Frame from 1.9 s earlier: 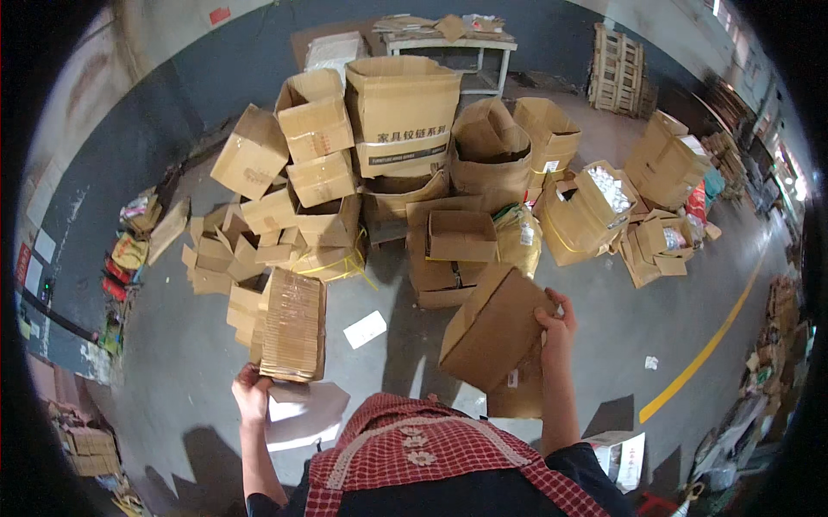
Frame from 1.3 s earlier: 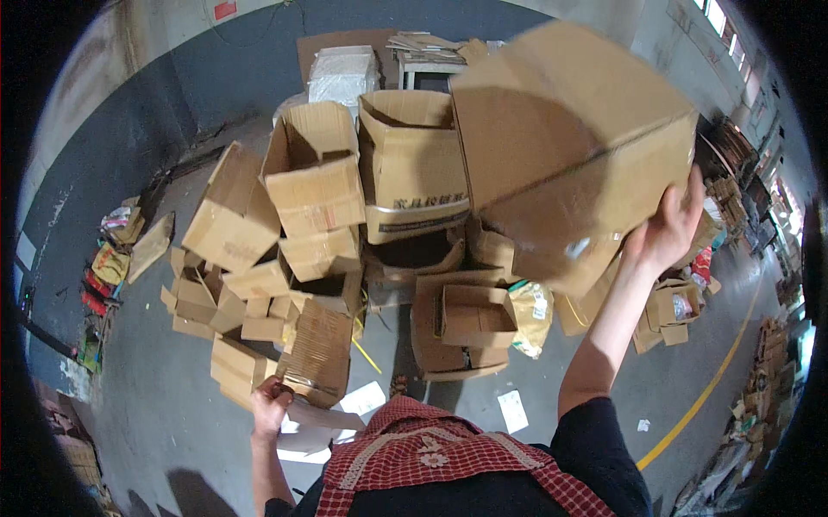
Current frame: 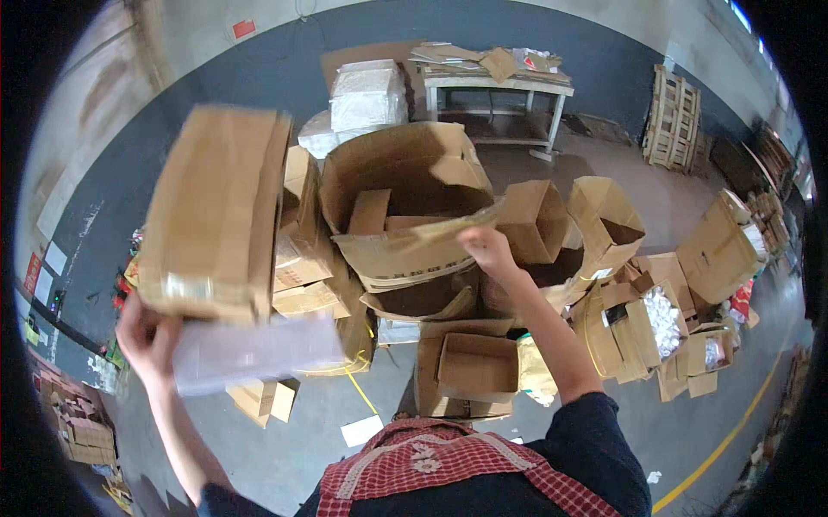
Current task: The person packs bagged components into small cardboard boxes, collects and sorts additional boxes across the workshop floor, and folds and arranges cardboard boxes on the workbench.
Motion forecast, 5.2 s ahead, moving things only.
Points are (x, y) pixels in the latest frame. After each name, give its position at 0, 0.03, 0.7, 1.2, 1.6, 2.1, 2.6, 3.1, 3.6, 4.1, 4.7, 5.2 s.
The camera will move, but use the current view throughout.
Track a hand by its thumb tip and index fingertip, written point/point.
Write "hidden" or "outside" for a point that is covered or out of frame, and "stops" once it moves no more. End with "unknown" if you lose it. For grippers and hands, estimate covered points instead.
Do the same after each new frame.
taped cardboard box with white plastic sheet: (222, 239) (224, 211) (418, 173) hidden hidden hidden hidden hidden hidden hidden hidden hidden
left hand: (166, 316)/(161, 290) (169, 284)/(166, 259) (404, 188)/(415, 183) (473, 353)/(480, 349) outside outside outside unknown
right hand: (465, 239)/(459, 230) (475, 249)/(471, 240) outside outside outside outside unknown

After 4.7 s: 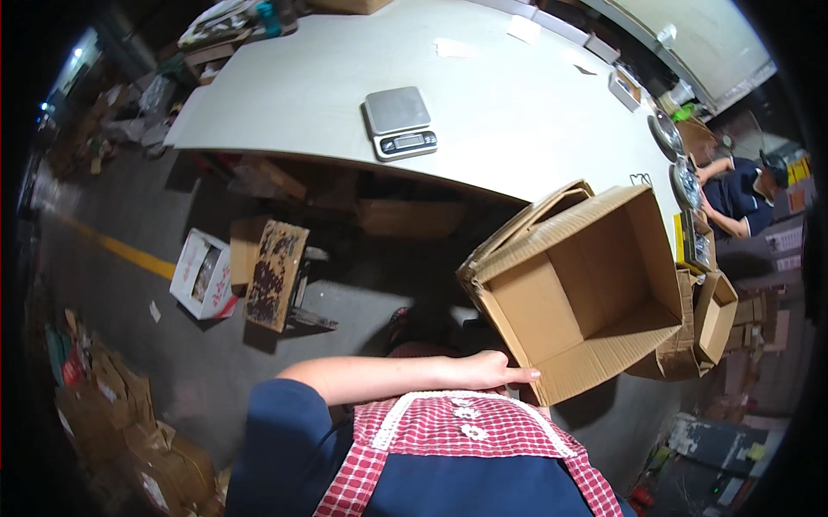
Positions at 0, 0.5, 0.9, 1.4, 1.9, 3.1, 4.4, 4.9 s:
open square cardboard box: (580, 295) (525, 354) (480, 374) (435, 348) (428, 338) (607, 120) (601, 126) (601, 126)
stack of nested cardboard boxes: (524, 226) (484, 291) (484, 318) (483, 351) (482, 381) (598, 189) (550, 188) (550, 188)
stool with plaid cushion: (557, 315) (557, 315) (557, 315) (557, 315) (557, 315) (562, 308) (555, 334) (539, 360)
left hand: (537, 377)/(528, 375) (426, 405)/(423, 394) (406, 408)/(406, 400) (364, 398)/(359, 380) (354, 367)/(355, 354) (563, 118)/(557, 120) (453, 91)/(453, 83) (399, 163)/(392, 155)
right hand: (507, 337)/(510, 320) (519, 404)/(521, 387) (511, 420)/(517, 395) (473, 405)/(482, 378) (469, 410)/(486, 381) (547, 261)/(555, 256) (517, 313)/(534, 291) (519, 270)/(518, 275)

